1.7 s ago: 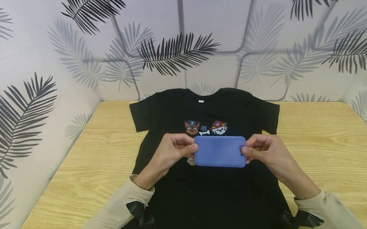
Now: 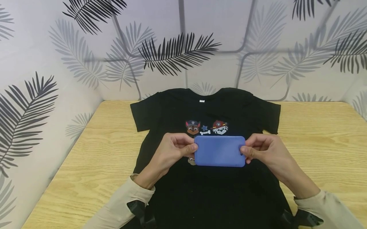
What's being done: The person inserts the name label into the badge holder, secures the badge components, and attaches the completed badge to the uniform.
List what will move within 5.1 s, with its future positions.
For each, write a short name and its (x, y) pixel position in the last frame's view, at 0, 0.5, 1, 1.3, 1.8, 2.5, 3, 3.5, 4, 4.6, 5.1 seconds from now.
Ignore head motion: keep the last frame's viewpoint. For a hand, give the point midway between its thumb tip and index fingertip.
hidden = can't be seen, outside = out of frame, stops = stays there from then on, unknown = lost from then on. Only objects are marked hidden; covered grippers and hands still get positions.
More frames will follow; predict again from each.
blue badge holder: (220, 151) (219, 149) (221, 152) (222, 160) (210, 162) (202, 160) (204, 157) (208, 156) (209, 155) (209, 155) (213, 159)
metal pin clip with clear strap: hidden hidden hidden hidden hidden hidden (218, 162) hidden hidden (225, 132) (227, 129)
left hand: (198, 144) (198, 142) (200, 147) (203, 156) (198, 157) (191, 158) (192, 160) (195, 158) (196, 158) (197, 158) (200, 160)
right hand: (237, 146) (236, 145) (235, 141) (230, 141) (221, 140) (217, 151) (218, 156) (217, 155) (219, 148) (223, 133) (225, 128)

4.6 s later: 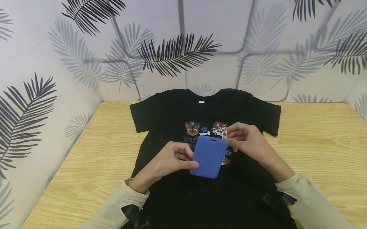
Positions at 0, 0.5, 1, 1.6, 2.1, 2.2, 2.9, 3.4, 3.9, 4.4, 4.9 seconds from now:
blue badge holder: (209, 156) (213, 161) (214, 162) (215, 163) (215, 164) (215, 164) (218, 163) (218, 164) (218, 166) (217, 170) (217, 171)
left hand: (196, 160) (199, 162) (201, 163) (200, 164) (201, 164) (202, 165) (212, 155) (218, 152) (219, 151) (218, 150) (218, 148)
right hand: (222, 135) (225, 129) (224, 127) (224, 127) (224, 129) (223, 129) (221, 132) (221, 132) (221, 132) (221, 132) (222, 128)

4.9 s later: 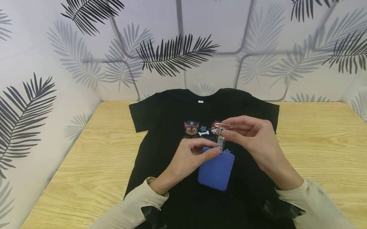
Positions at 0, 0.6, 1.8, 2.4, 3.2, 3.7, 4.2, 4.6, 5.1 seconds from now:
blue badge holder: (216, 170) (218, 171) (215, 170) (214, 171) (213, 169) (216, 172) (215, 176) (212, 181) (207, 184)
metal pin clip with clear strap: (221, 135) (221, 137) (221, 136) (219, 136) (219, 137) (220, 137) (220, 138) (223, 142) (220, 147)
left hand: (217, 147) (219, 147) (218, 146) (217, 146) (217, 146) (218, 147) (218, 148) (217, 150) (212, 155)

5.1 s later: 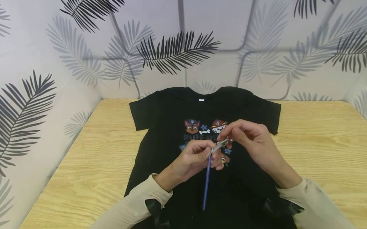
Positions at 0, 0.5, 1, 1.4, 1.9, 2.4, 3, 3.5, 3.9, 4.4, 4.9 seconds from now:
blue badge holder: (207, 182) (205, 180) (228, 171) (224, 167) (224, 179) (218, 177) (217, 158) (220, 152) stops
metal pin clip with clear strap: (221, 144) (219, 143) (228, 141) (225, 139) (225, 144) (222, 141) (215, 129) (222, 123) (224, 126) stops
left hand: (212, 152) (212, 147) (215, 132) (221, 130) (220, 131) (218, 129) (212, 118) (218, 114) (220, 118) (217, 122) (221, 121)
right hand: (223, 130) (224, 131) (230, 131) (228, 130) (228, 134) (226, 132) (231, 115) (231, 119) stops

